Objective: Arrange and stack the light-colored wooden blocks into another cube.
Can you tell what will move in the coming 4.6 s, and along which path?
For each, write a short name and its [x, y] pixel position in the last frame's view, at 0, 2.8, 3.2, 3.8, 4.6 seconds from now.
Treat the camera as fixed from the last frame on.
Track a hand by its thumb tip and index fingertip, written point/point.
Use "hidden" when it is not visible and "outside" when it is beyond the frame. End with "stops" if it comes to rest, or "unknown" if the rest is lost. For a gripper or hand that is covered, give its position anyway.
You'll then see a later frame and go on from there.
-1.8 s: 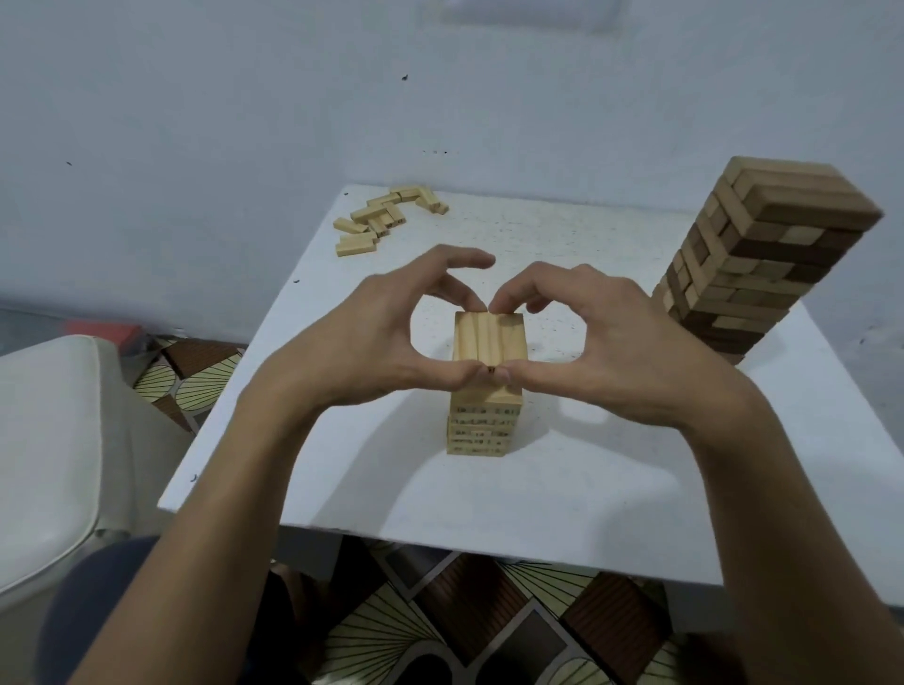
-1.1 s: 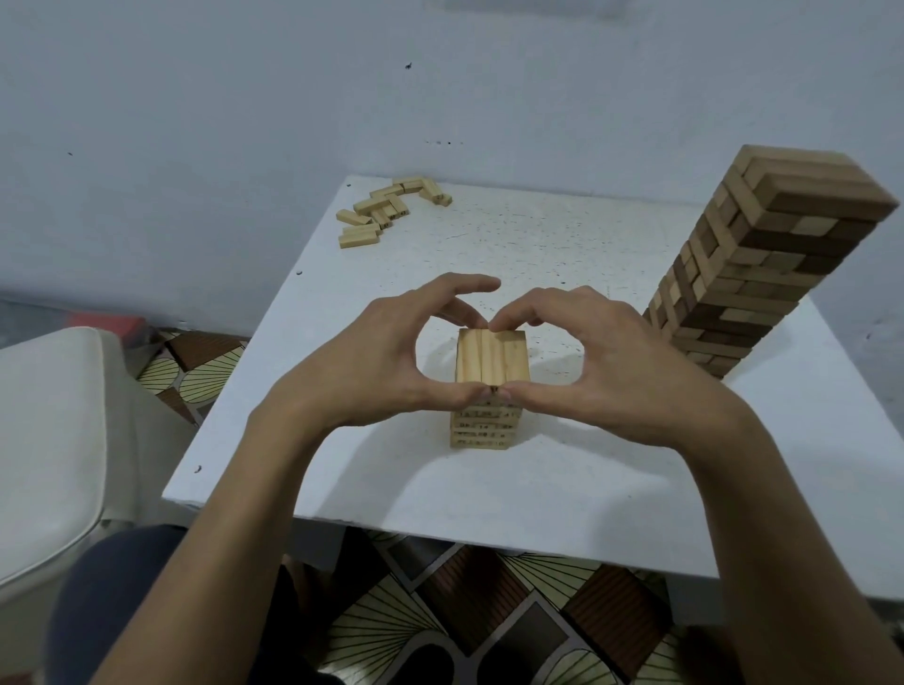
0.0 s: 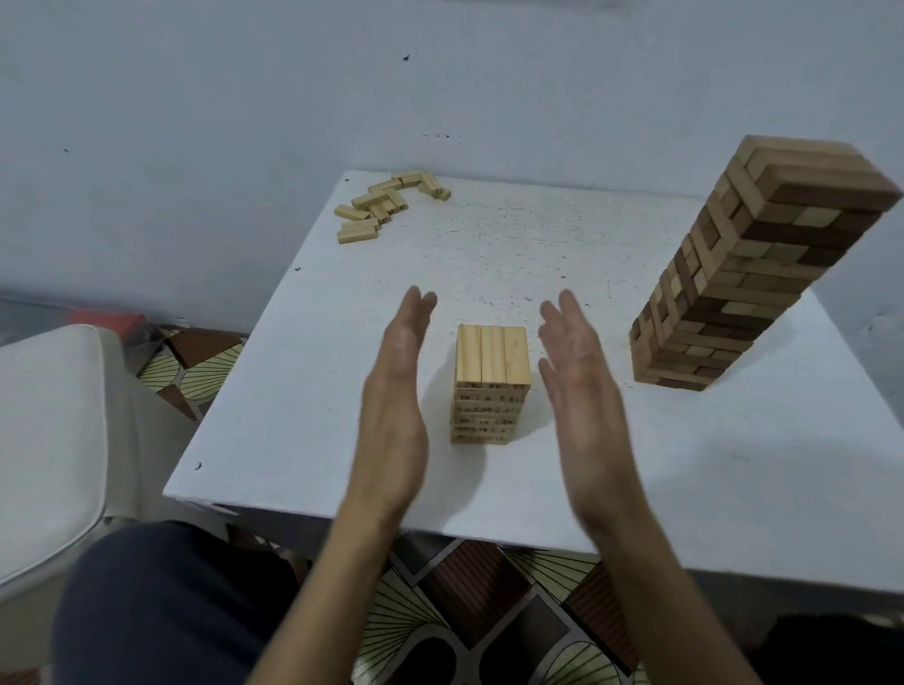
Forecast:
row of three light wooden blocks: hidden hidden hidden [362, 228] [388, 252]
light wooden block: hidden hidden hidden [426, 173] [443, 211]

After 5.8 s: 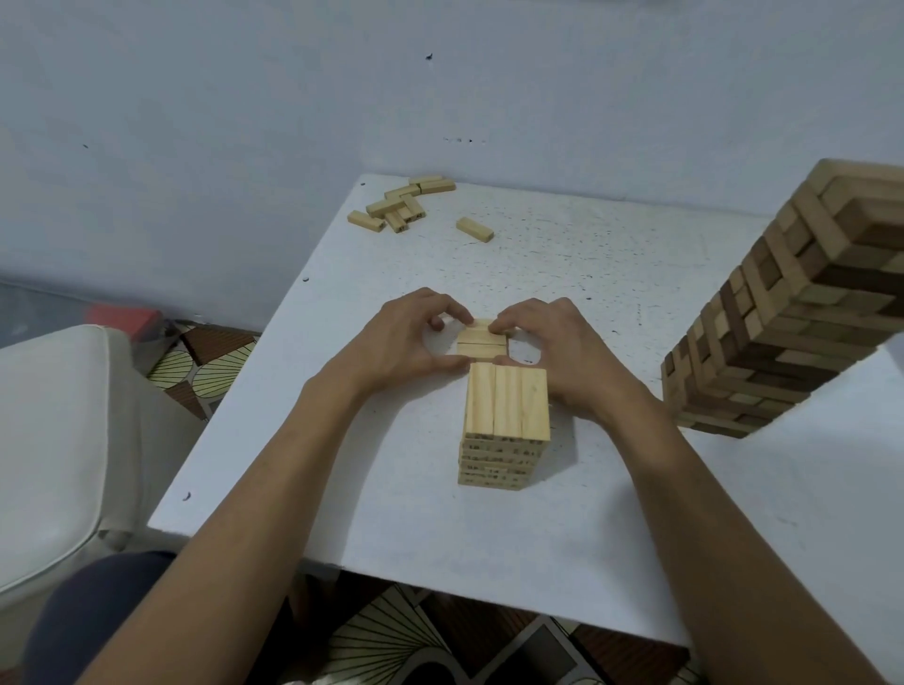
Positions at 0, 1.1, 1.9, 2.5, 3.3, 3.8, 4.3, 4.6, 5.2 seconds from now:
row of three light wooden blocks: [482, 340] [486, 330] [487, 331] [487, 331] [514, 329] [514, 396] stops
left hand: [473, 360]/[470, 323] [471, 346]/[469, 324] [471, 345]/[469, 318] [482, 352]/[483, 286] [491, 365]/[497, 229] [495, 436]/[500, 297] [494, 444]/[501, 302] [494, 445]/[503, 307] [490, 445]/[505, 312]
right hand: [492, 356]/[489, 325] [499, 346]/[501, 314] [498, 345]/[500, 313] [498, 347]/[492, 301] [539, 368]/[529, 287] [548, 442]/[528, 352] [545, 445]/[527, 354] stops

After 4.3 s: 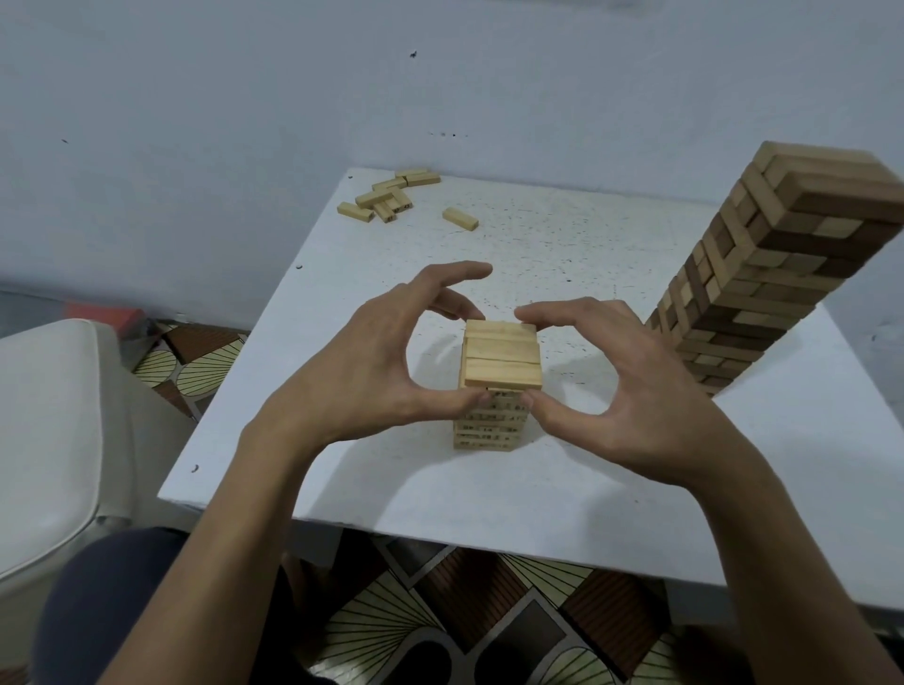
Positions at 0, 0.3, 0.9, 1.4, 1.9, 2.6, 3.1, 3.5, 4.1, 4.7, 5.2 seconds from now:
light wooden block: [460, 219] [460, 219] [460, 219] [460, 219] [460, 219] [460, 219] [460, 219] [460, 219] [459, 210] [449, 238] [481, 305]
row of three light wooden blocks: hidden hidden hidden hidden hidden hidden hidden hidden [379, 197] [399, 205] [471, 289]
left hand: [490, 394]/[491, 270] [489, 395]/[494, 274] [485, 399]/[495, 279] [449, 358]/[441, 299] [462, 379]/[457, 317] [466, 376]/[458, 312] [461, 380]/[451, 319] [394, 297]/[413, 260] [383, 207]/[374, 189] [382, 221]/[396, 207] [457, 287]/[468, 282]
right hand: [534, 395]/[516, 317] [533, 396]/[517, 320] [533, 398]/[515, 322] [563, 383]/[562, 311] [539, 386]/[544, 324] [545, 395]/[544, 323] [543, 388]/[547, 329] [621, 249]/[552, 234] [466, 217]/[456, 202] [471, 240]/[459, 235] [502, 306]/[488, 298]

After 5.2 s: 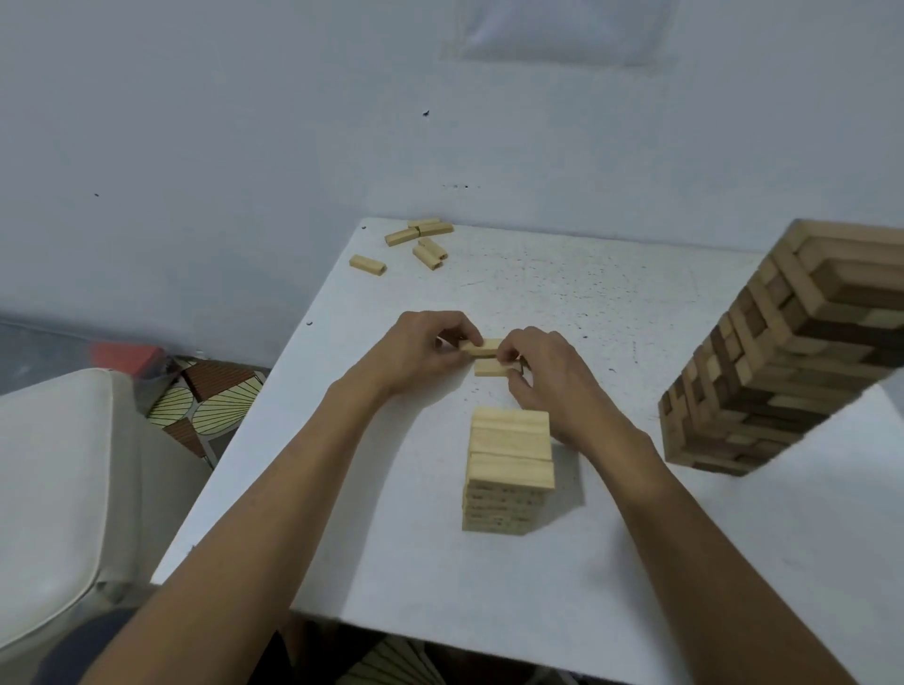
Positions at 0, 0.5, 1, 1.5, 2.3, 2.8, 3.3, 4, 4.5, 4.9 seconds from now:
light wooden block: [493, 367] [502, 386] hidden hidden hidden hidden hidden hidden hidden hidden
row of three light wooden blocks: [483, 350] [493, 370] [503, 382] [505, 382] [508, 347] [520, 385] [514, 447] stops
left hand: [468, 349]/[479, 343] [469, 354]/[471, 355] [491, 400]/[492, 365] [498, 400]/[506, 357] [500, 372]/[504, 298] [523, 425]/[527, 306] [516, 497]/[521, 372] [509, 505]/[512, 367] [519, 485]/[503, 347] [454, 462]/[439, 382]
right hand: [516, 369]/[500, 360] [515, 377]/[510, 363] [515, 390]/[513, 367] [510, 401]/[505, 359] [512, 372]/[511, 310] [527, 418]/[516, 322] [528, 488]/[506, 387] [538, 504]/[520, 385] [534, 485]/[559, 339] [578, 490]/[589, 404]

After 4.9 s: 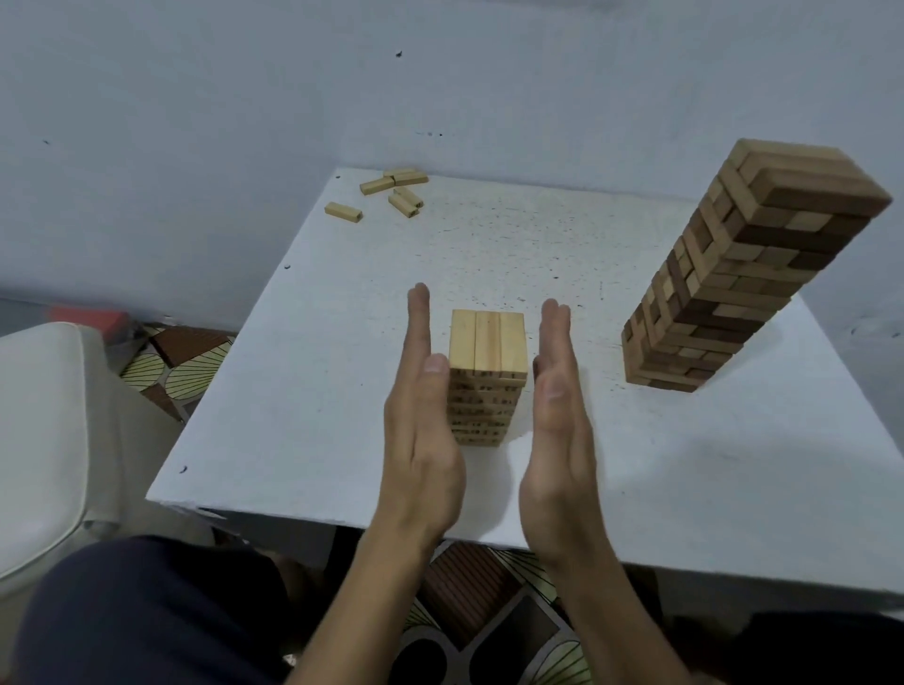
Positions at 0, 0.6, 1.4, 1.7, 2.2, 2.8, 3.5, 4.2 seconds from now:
left hand: [435, 355]/[419, 293] [451, 370]/[440, 302] [476, 390]/[449, 257] [474, 388]/[452, 260] [478, 385]/[451, 258] [479, 390]/[457, 263] [476, 395]/[458, 270] [362, 221]/[369, 200]
right hand: [545, 369]/[556, 306] [512, 397]/[532, 312] [502, 403]/[499, 309] [497, 396]/[493, 322] [498, 397]/[492, 322] [499, 396]/[494, 322] [500, 402]/[493, 329] [447, 208]/[435, 207]

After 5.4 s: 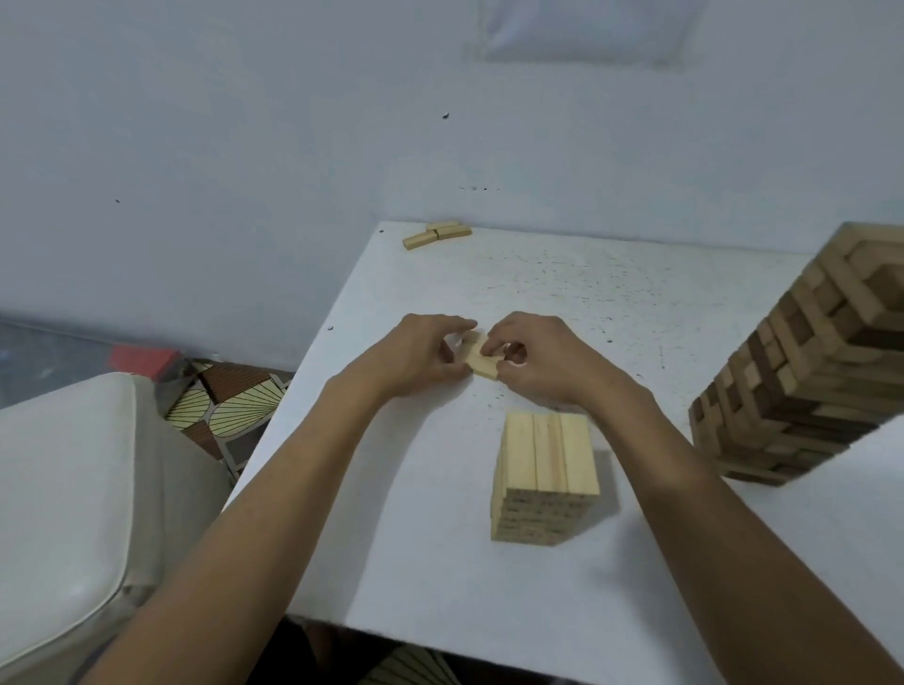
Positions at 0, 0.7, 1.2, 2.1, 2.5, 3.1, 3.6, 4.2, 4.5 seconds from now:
row of three light wooden blocks: [483, 356] [505, 385] [508, 384] [507, 385] [514, 365] [562, 410] [555, 448] stops
left hand: [470, 366]/[474, 323] [502, 410]/[481, 376] [492, 404]/[488, 382] [505, 414]/[498, 352] [504, 393]/[508, 319] [536, 454]/[539, 333] [537, 496]/[536, 372] [555, 516]/[551, 376] [554, 514]/[552, 384]
right hand: [498, 366]/[482, 357] [513, 419]/[512, 387] [523, 411]/[517, 379] [521, 411]/[515, 364] [527, 390]/[525, 346] [597, 460]/[591, 378] [589, 498]/[577, 421] [588, 508]/[569, 411] [591, 507]/[566, 411]

